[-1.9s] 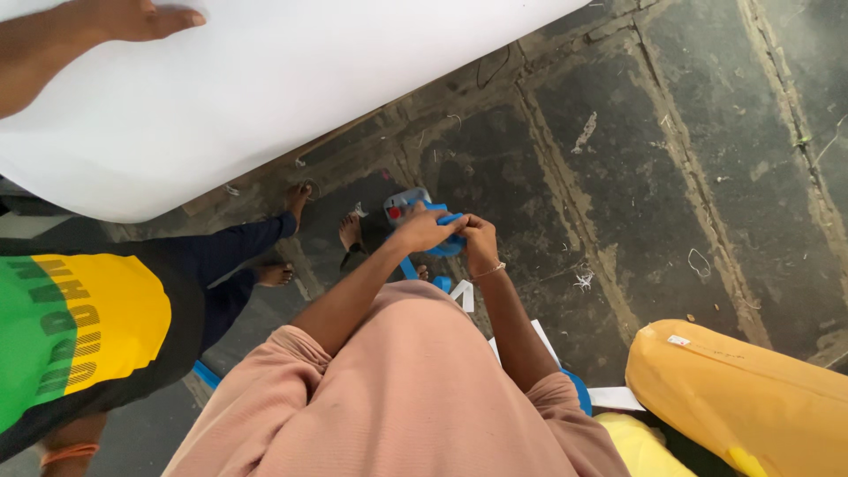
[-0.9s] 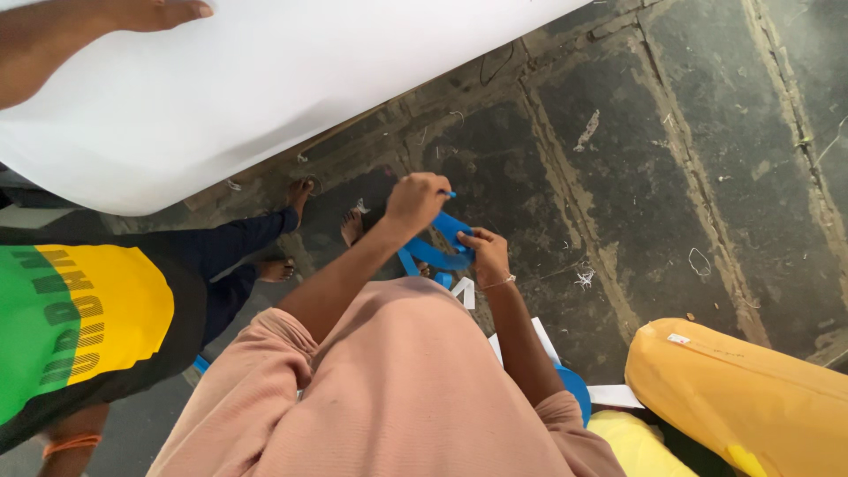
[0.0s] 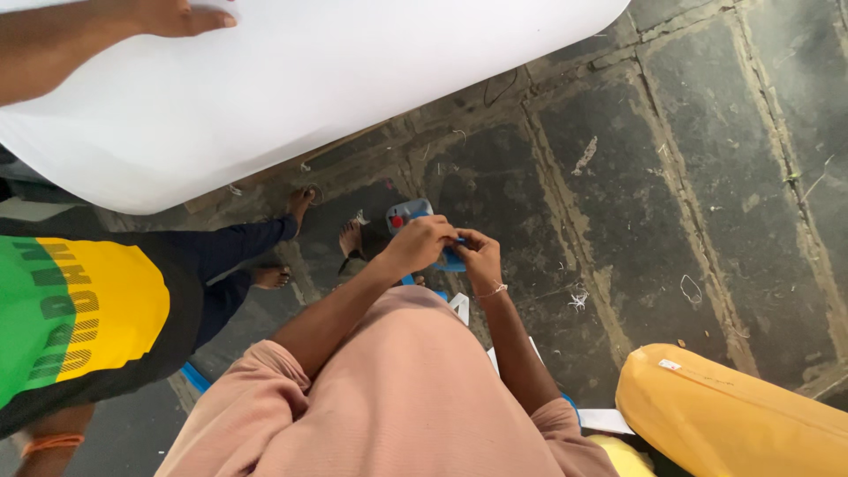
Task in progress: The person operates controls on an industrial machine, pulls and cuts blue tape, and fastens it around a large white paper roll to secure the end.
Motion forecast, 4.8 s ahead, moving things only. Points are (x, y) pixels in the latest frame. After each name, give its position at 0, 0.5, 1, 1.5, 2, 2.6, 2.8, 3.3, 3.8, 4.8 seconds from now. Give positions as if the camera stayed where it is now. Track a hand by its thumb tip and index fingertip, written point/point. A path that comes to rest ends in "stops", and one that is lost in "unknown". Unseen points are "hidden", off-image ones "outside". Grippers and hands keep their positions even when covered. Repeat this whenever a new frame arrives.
blue tape strip: (453, 257) (444, 244) (448, 247) (443, 252) (440, 211) (403, 101) (401, 78) (405, 103) (433, 225) (499, 174)
left hand: (447, 238)/(456, 235) (435, 259)/(444, 219) (444, 232)/(449, 224) (436, 233)/(444, 225) (434, 180)/(439, 180) (388, 24)/(387, 37) (376, 2)/(381, 5) (397, 40)/(393, 57) (415, 207)/(415, 200) (415, 192)/(411, 190)
right hand: (455, 246)/(452, 233) (452, 243)/(450, 236) (450, 237)/(450, 236) (450, 226)/(446, 227) (457, 147)/(443, 158) outside outside outside/(396, 8) (425, 191)/(432, 197) (582, 140)/(589, 150)

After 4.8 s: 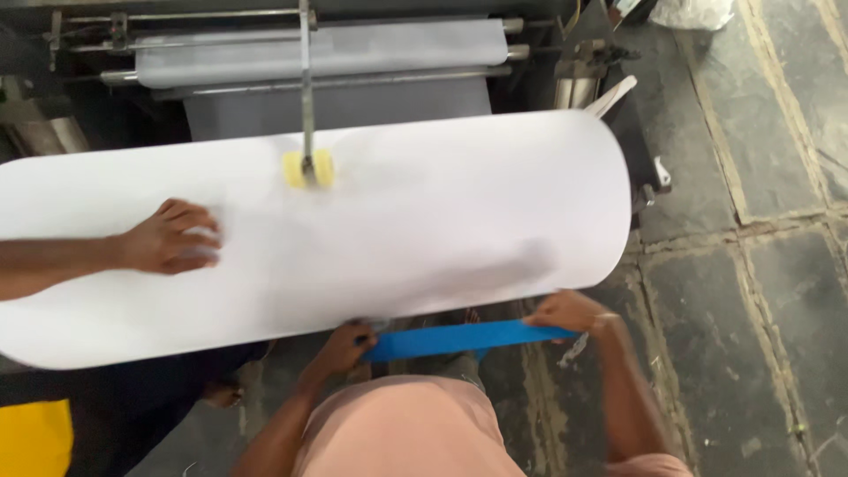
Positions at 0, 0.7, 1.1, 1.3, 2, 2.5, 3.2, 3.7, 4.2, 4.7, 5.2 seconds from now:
blue tape strip: (457, 338) (441, 321) (465, 300) (462, 302) (410, 322) (403, 326) (401, 337) (392, 346) (346, 367) (356, 353) (356, 331)
black-handled scissors: (617, 54) outside outside outside (451, 331) (423, 399) (412, 386) (437, 387) (530, 312) (620, 84) (592, 21)
left hand: (376, 343)/(374, 339) (405, 339)/(400, 338) (433, 308)/(427, 307) (430, 305)/(425, 306) (402, 315)/(396, 320) (399, 309)/(394, 317) (399, 322)/(387, 330) (403, 332)/(393, 336) (341, 355)/(339, 356) (345, 348)/(338, 343) (349, 316)/(339, 308)
right hand: (533, 320)/(541, 327) (610, 20)/(623, 0) outside (742, 17)/(712, 41) (474, 331)/(453, 336) (454, 407)/(423, 428) (429, 391)/(407, 406) (432, 400)/(427, 411) (525, 325)/(519, 315) (615, 108)/(607, 114) (607, 50)/(600, 59)

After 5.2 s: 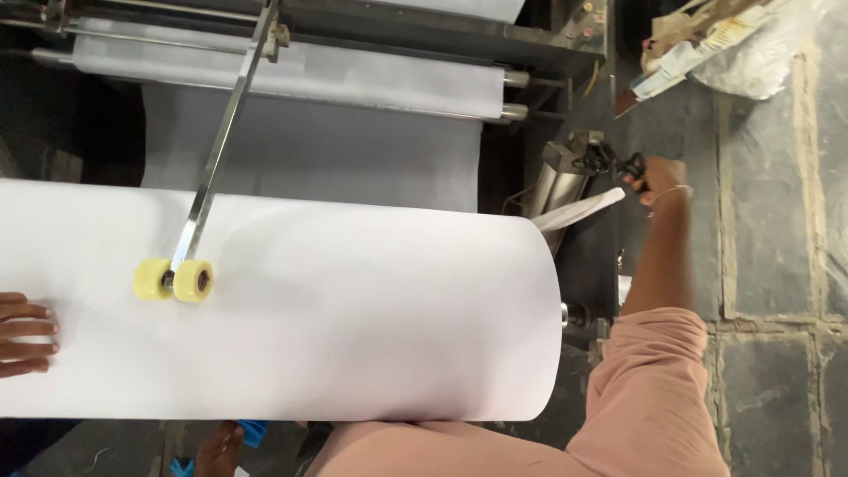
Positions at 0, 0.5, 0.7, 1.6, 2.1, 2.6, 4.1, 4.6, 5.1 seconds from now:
blue tape strip: (252, 431) (269, 406) (283, 403) (298, 420) (301, 415) (308, 438) (324, 414) (317, 407) (326, 411)
black-handled scissors: (612, 162) (611, 137) (611, 137) hidden hidden hidden hidden hidden hidden
left hand: (248, 411)/(244, 395) (263, 397)/(265, 392) (273, 396)/(277, 388) (305, 405)/(304, 403) (286, 387)/(298, 404) (311, 408)/(324, 409) (324, 413)/(328, 412) (328, 415)/(327, 401) (330, 408)/(338, 407)
right hand: (647, 162)/(635, 171) (647, 118)/(651, 130) (623, 123)/(624, 126) (287, 426)/(292, 426) (296, 420)/(302, 420) (299, 451)/(305, 446) (352, 394)/(350, 392) (329, 388)/(340, 396) (317, 432)/(328, 404)

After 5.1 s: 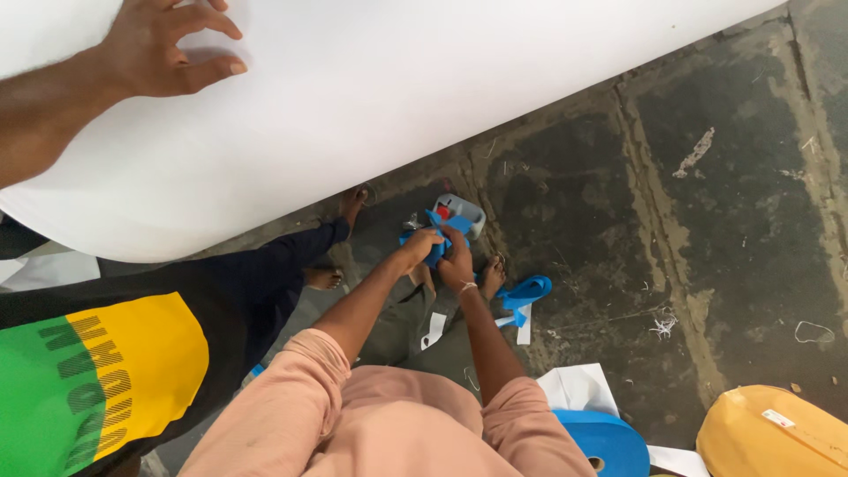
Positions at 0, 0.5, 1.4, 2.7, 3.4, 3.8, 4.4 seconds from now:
blue tape strip: (440, 238) (447, 245) (451, 243) (451, 242) (448, 247) (442, 263) (434, 268)
left hand: (444, 235)/(451, 235) (444, 233)/(442, 235) (461, 262)/(447, 251) (448, 284)/(453, 277) (455, 292)/(444, 295) (436, 266)/(430, 283) (432, 264)/(438, 259)
right hand: (440, 260)/(440, 229) (456, 250)/(450, 228) (456, 256)/(456, 238) (450, 243)/(445, 248) (444, 253)/(436, 255) (440, 266)/(441, 273) (433, 294)/(429, 306)

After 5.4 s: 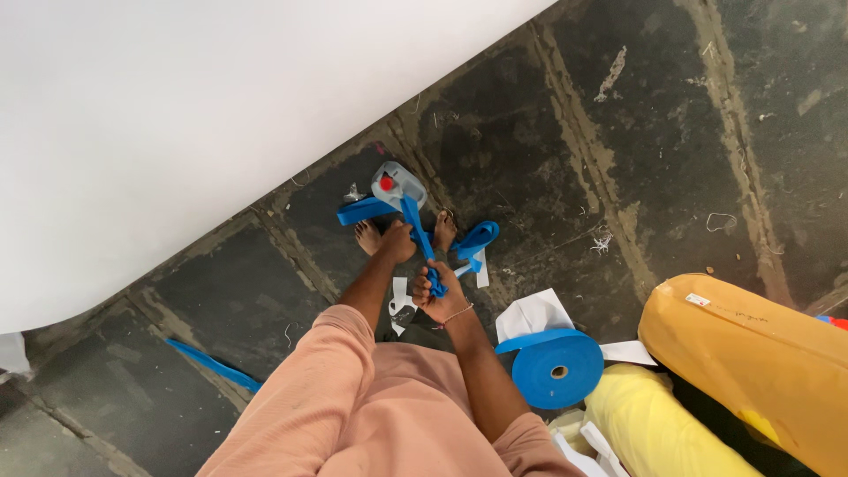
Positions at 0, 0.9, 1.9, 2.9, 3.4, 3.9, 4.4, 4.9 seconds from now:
blue tape strip: (421, 238) (418, 237) (417, 263) (507, 278) (529, 254) (376, 79) (378, 91) (380, 95)
grey plastic jug with red cap: (399, 187) (399, 187) (399, 187) (465, 241) (496, 266) (449, 299) (418, 275) (403, 259)
left hand: (414, 239)/(415, 223) (426, 255)/(426, 247) (441, 263)/(436, 268) (539, 289)/(533, 289) (557, 271)/(543, 264) outside outside outside
right hand: (430, 261)/(429, 274) (421, 236)/(428, 236) (421, 252)/(423, 252) (448, 216)/(437, 222) (489, 200)/(479, 200) (462, 228)/(467, 237) (448, 224)/(452, 236) (423, 148)/(439, 141)

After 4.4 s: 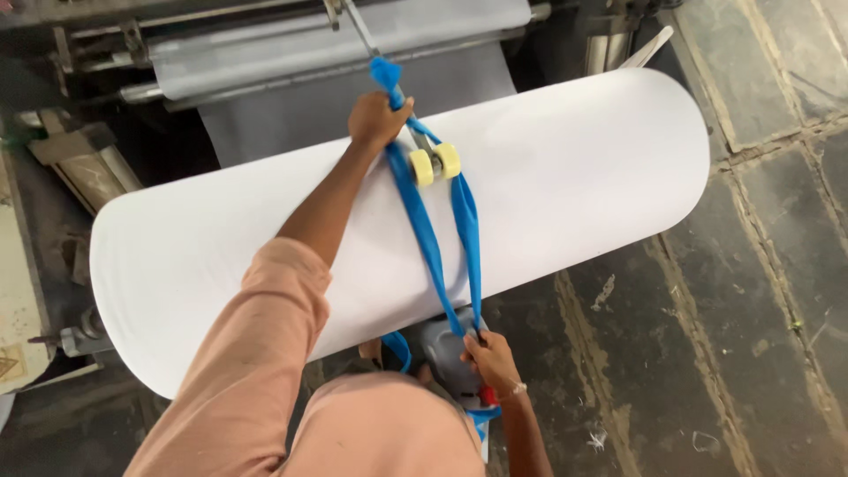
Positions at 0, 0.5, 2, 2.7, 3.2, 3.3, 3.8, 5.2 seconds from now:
blue tape strip: (440, 219) (441, 220) (437, 198) (437, 238) (450, 238) (458, 236) (461, 238) (472, 171)
grey plastic jug with red cap: (458, 360) (444, 347) (426, 286) (452, 351) (474, 381) (478, 390) (475, 381) hidden
left hand: (410, 99)/(397, 107) (414, 101)/(406, 103) (449, 99)/(420, 116) (432, 275)/(427, 289) (446, 316)/(454, 333) (438, 297)/(454, 309) (439, 269)/(425, 271) (272, 276)/(234, 281)
right hand: (465, 335)/(465, 347) (469, 267)/(480, 265) (453, 201)/(461, 196) (457, 320)/(458, 312) (475, 316)/(472, 318) (486, 294)/(483, 305) (493, 257)/(500, 270) (220, 234)/(225, 189)

